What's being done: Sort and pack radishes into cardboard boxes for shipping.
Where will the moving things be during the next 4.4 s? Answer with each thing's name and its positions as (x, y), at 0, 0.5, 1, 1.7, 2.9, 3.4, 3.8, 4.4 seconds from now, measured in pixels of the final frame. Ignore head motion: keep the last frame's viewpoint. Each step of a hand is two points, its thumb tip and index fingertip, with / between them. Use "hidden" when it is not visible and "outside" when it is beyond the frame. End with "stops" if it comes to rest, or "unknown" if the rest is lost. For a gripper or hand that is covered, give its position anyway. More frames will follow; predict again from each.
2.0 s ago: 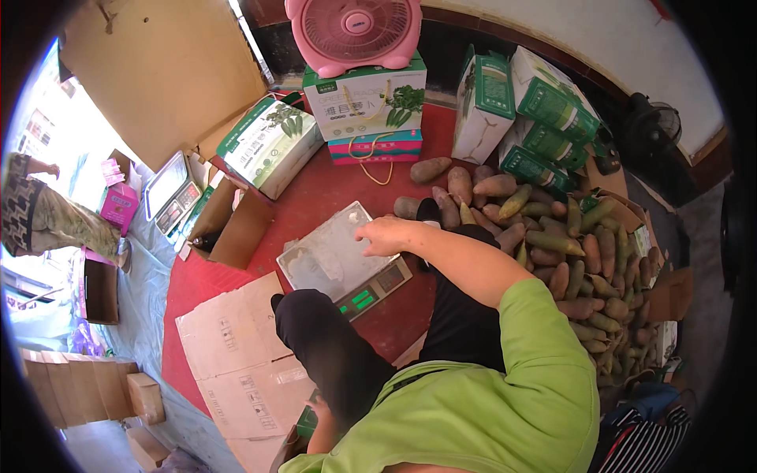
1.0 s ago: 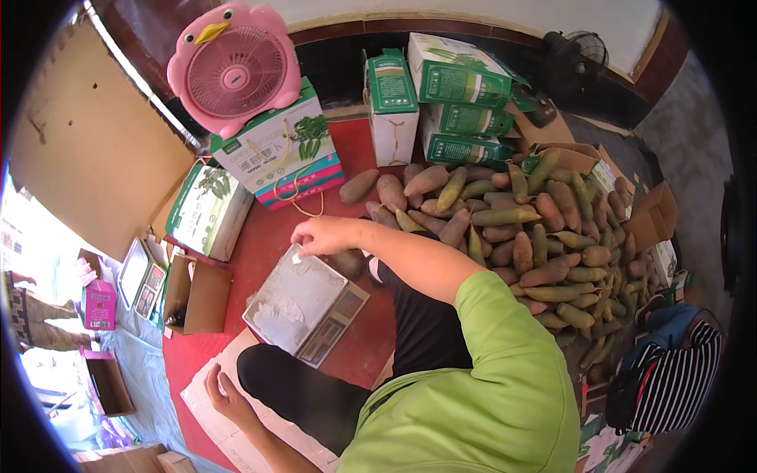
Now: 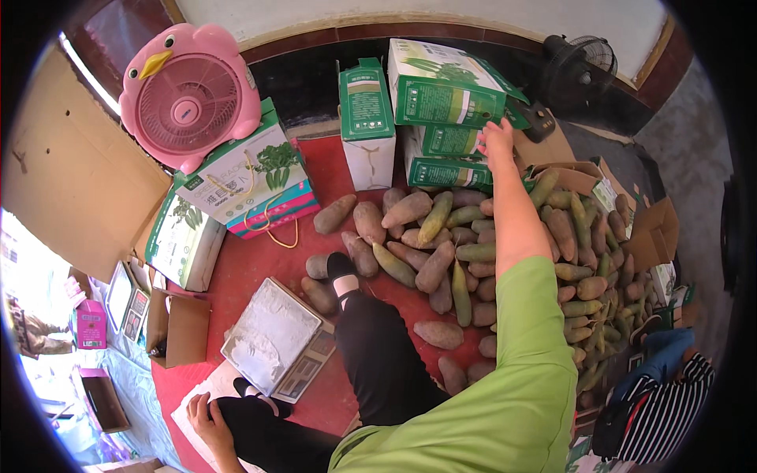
green and white cardboard box: (450, 85) (445, 83) (436, 69) (262, 242) (235, 330) (230, 341) (234, 334) (237, 324)
left hand: (212, 405)/(207, 398) (211, 410)/(205, 405) (210, 416)/(204, 411) (208, 431)/(202, 427) (204, 390)/(204, 387) (210, 399)/(208, 391) (206, 396)/(203, 389) (202, 391)/(198, 387)
right hand: (485, 130)/(502, 119) (470, 113)/(499, 107) (471, 64)/(506, 46) (267, 203)/(236, 135) (284, 269)/(280, 251) (270, 253)/(268, 236) (414, 261)/(414, 248) (485, 380)/(486, 373)

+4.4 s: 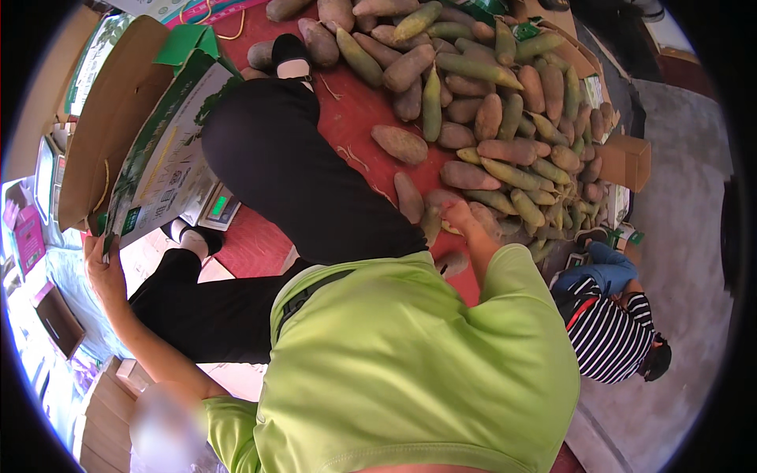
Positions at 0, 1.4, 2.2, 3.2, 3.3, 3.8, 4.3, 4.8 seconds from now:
green and white cardboard box: (154, 132) (142, 157) (135, 162) (141, 157) (141, 155) (140, 158) (143, 169) (137, 156)
thick green radish: (432, 222) (426, 65) (148, 124) hidden hidden hidden hidden (197, 95)
reddish-brown radish: (408, 196) (408, 196) (408, 196) (408, 196) (408, 196) (408, 196) (402, 182) (373, 145)
left hand: (113, 239)/(109, 234) (129, 247)/(126, 232) (127, 252)/(126, 238) (124, 254)/(120, 242) (124, 253)/(120, 241) (123, 258)/(118, 246) (125, 260)/(121, 247) (130, 252)/(125, 236)
right hand: (439, 213)/(441, 206) (441, 81)/(453, 50) (121, 149)/(111, 116) (376, 58)/(375, 48) (399, 72)/(398, 63) (427, 180)/(433, 173) (403, 197)/(418, 177) (401, 179)/(407, 165)

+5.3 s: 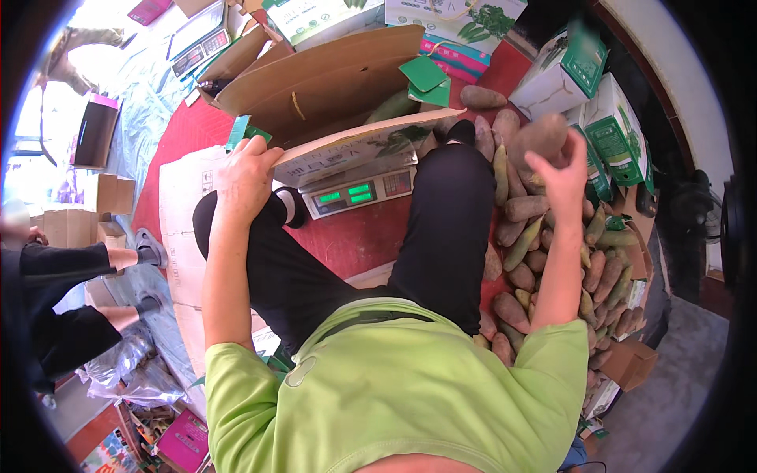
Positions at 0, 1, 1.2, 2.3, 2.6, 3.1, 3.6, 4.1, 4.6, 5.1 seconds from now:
reddish-brown radish: (538, 140) (317, 125) stops
thick reddish-brown radish: (485, 322) (485, 322) (485, 322) (485, 322) (485, 322) (481, 320) (484, 326) (504, 285) (546, 115) (349, 87)
left hand: (269, 165)/(280, 151) (268, 166)/(281, 155) (276, 163)/(287, 148) (257, 150)/(263, 138) (252, 151)/(254, 139) (251, 150)/(254, 139) (266, 159)/(272, 147) (270, 162)/(280, 148) (274, 169)/(281, 161) (275, 167)/(284, 159)
right hand: (531, 153)/(557, 126) (328, 106)/(315, 89) (378, 86)/(373, 69) (474, 332)/(476, 330) (494, 331)/(497, 333) (474, 328)/(482, 314) (464, 322)/(467, 309) (492, 292)/(515, 275) (564, 141)/(602, 109) (366, 105)/(350, 61)

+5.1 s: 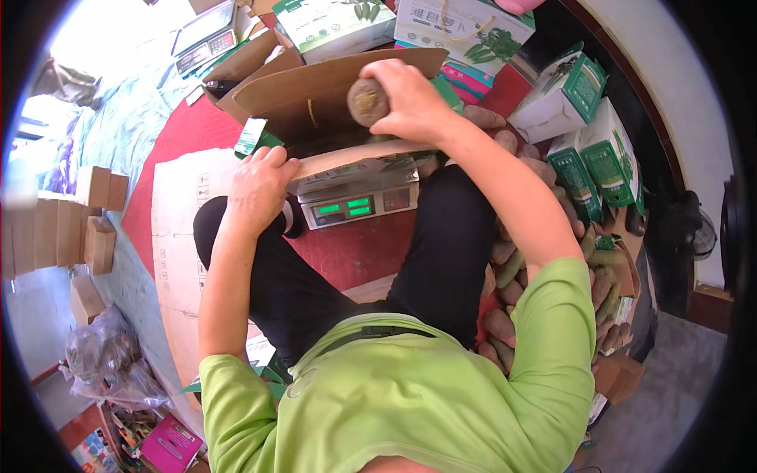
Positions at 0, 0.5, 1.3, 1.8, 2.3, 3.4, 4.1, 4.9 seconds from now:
green and white cardboard box: (345, 124) (355, 131) (356, 122) (363, 129) (362, 134) (349, 130) (360, 115) (364, 116)
long tapered green radish: (510, 268) (510, 268) (510, 268) (523, 257) (507, 258) (381, 92) (353, 124) (353, 124)
left hand: (283, 176)/(293, 168) (275, 171)/(289, 156) (264, 166)/(277, 152) (277, 169)/(293, 154) (275, 171)/(285, 156) (283, 170)/(294, 160) (275, 163)/(281, 150) (283, 161)/(286, 135)
right hand: (379, 120)/(367, 74) (477, 123)/(478, 100) (495, 290)/(506, 286) (503, 272)/(518, 271) (495, 266)/(501, 266) (447, 106)/(430, 77) (473, 122)/(478, 108) (537, 260)/(543, 253)

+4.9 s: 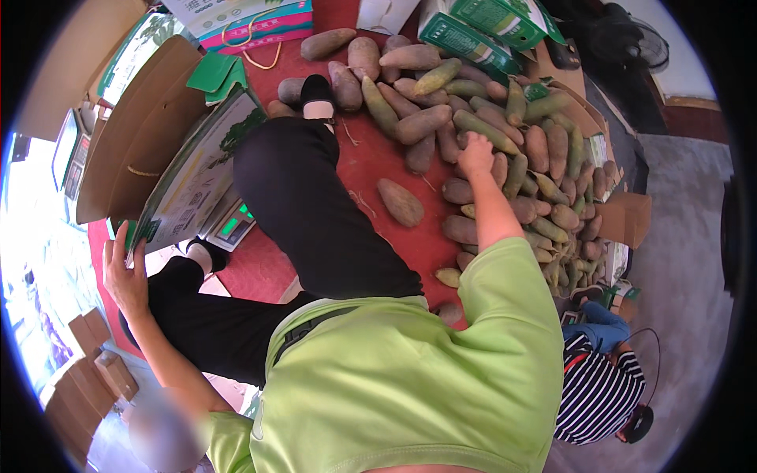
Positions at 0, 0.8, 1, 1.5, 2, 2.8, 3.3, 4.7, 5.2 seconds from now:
green and white cardboard box: (172, 148) (169, 161) (167, 169) (150, 178) (146, 184) (155, 187) (169, 170) (176, 190) (168, 187)
long green radish: (487, 130) (490, 124) (485, 124) (414, 86) (98, 94) hidden hidden hidden hidden
yellow-green radish: (511, 240) (511, 240) (511, 240) (511, 240) (511, 240) (511, 240) (511, 240) (511, 240) (497, 219)
left hand: (137, 241)/(124, 222) (143, 238)/(126, 219) (141, 238)/(126, 220) (140, 242)/(128, 224) (151, 249)/(145, 237) (140, 242)/(123, 229) (122, 241)/(113, 225) (125, 239)/(115, 229) (127, 241)/(120, 231)
right hand: (466, 148)/(469, 137) (486, 147)/(483, 134) (468, 155)/(468, 131) (414, 104)/(422, 75) (143, 106)/(130, 66) (352, 90)/(348, 79) (398, 243)/(398, 239) (489, 235)/(492, 216) (490, 209)/(496, 194)

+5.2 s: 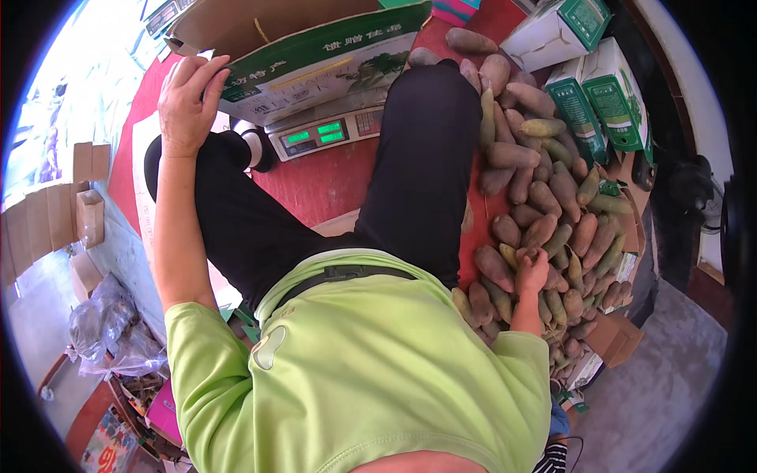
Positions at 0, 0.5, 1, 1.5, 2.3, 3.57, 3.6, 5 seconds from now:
yellow-green radish: (532, 270) (573, 134) (338, 10) hidden hidden hidden hidden hidden
long reddish radish: (544, 271) (544, 271) (544, 271) (544, 271) (536, 268) (554, 120) (557, 106) hidden
right hand: (524, 260)/(535, 251) (605, 158)/(618, 152) outside (518, 225)/(522, 221) (528, 263)/(532, 251) (567, 136)/(591, 129) (574, 117)/(599, 109) (480, 78)/(481, 71)

